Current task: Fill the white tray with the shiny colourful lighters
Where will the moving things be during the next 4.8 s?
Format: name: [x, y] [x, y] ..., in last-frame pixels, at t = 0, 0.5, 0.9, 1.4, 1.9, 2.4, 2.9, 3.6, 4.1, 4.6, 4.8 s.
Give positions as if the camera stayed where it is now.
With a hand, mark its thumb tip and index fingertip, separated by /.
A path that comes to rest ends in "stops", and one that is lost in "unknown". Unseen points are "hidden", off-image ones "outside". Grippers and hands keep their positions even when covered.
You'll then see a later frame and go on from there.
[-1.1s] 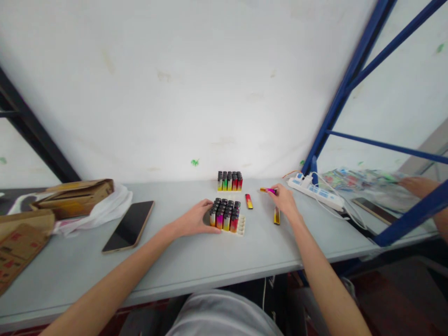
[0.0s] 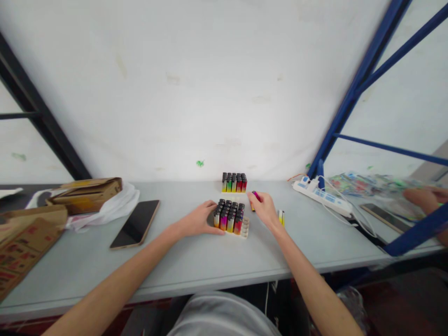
purple and yellow lighter: [258, 197] [258, 197] [258, 197] [252, 210] [247, 215] stops
red and yellow lighter: [253, 205] [253, 205] [253, 205] [253, 205] [253, 205] [252, 201] [261, 200] [259, 194] [259, 196] [260, 197] [258, 193]
right hand: [248, 192]/[255, 205] [248, 192]/[254, 206] [248, 193]/[252, 205] [249, 202]/[254, 214] [248, 218]/[249, 223] [253, 205]/[249, 201] [256, 197]/[256, 193] [249, 188]/[252, 199] [252, 192]/[257, 203] [250, 192]/[255, 204] [250, 189]/[251, 197]

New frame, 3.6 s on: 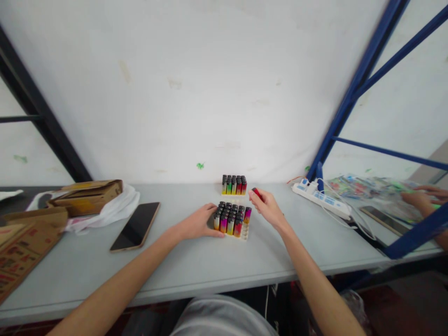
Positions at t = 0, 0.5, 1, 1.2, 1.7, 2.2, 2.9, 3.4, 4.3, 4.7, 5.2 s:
red and yellow lighter: [259, 196] [260, 198] [260, 200] [258, 196] [249, 218] stops
silver and yellow lighter: [281, 222] [281, 222] [281, 222] hidden hidden hidden [270, 208] [256, 196] [258, 199] [260, 196] [249, 224]
right hand: [250, 191]/[252, 201] [252, 194]/[258, 205] [250, 194]/[255, 206] [250, 191]/[251, 200] [247, 213]/[247, 216] [251, 212]/[249, 213] [266, 206]/[266, 207] [256, 185]/[253, 199] [255, 188]/[261, 205] [259, 182]/[250, 193] [249, 216]/[250, 217]

